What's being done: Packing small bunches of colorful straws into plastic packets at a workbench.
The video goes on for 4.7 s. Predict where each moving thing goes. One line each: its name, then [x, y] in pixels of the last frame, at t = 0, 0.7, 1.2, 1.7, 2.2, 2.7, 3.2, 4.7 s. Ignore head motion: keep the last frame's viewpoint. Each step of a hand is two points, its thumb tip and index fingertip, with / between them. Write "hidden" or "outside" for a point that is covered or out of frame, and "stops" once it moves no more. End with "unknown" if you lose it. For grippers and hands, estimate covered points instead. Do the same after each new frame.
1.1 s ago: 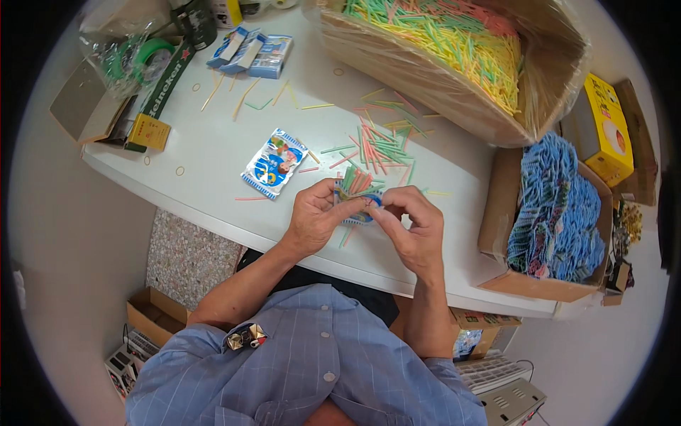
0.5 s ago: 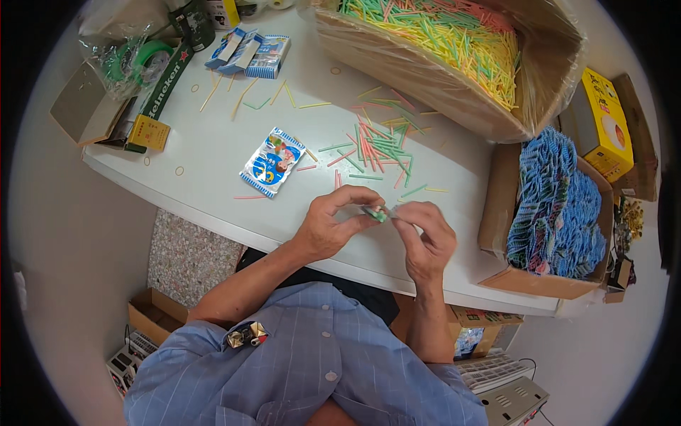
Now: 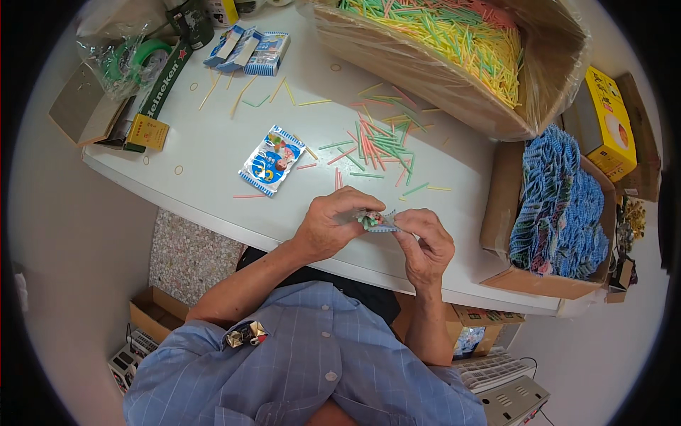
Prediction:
small blue printed packet: [378, 223] [382, 229] [391, 237] [389, 233] [383, 239] [408, 240] [447, 246] [448, 242]
large blue and white printed packet: [271, 160] [271, 160] [271, 160] [271, 160] [271, 160] [271, 160] [277, 162] [281, 172]
bunch of pink and green straws: [371, 220] [376, 227] [387, 240] [387, 231] [380, 235] hidden hidden hidden
left hand: [366, 225]/[380, 207] [371, 230]/[385, 214] [376, 238]/[392, 222] [378, 237]/[392, 220] [383, 245]/[392, 227] [393, 253]/[398, 230] [274, 156]/[257, 154] [268, 176]/[258, 168]
right hand: [393, 232]/[398, 224] [400, 238]/[403, 230] [408, 247]/[412, 238] [406, 244]/[409, 236] [405, 249]/[408, 245] [412, 245]/[413, 238] [464, 237]/[472, 234] outside

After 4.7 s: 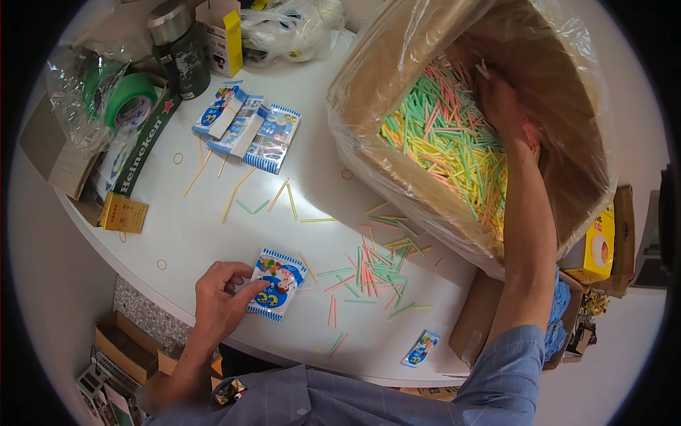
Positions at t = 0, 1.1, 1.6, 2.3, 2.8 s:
bunch of mostly pink straws: hidden [360, 353] [387, 351] [379, 336] [371, 337]
pair of green and pink straws: [337, 344] [337, 344] [337, 344] [369, 335] hidden
left hand: [260, 285]/[250, 273] [386, 330]/[382, 329] [334, 351]/[323, 345] [360, 342]/[354, 334] [316, 324]/[310, 313]
right hand: [481, 77]/[479, 68] [366, 334]/[344, 334] [390, 339]/[375, 344] [382, 331]/[364, 327] [365, 334]/[365, 328]

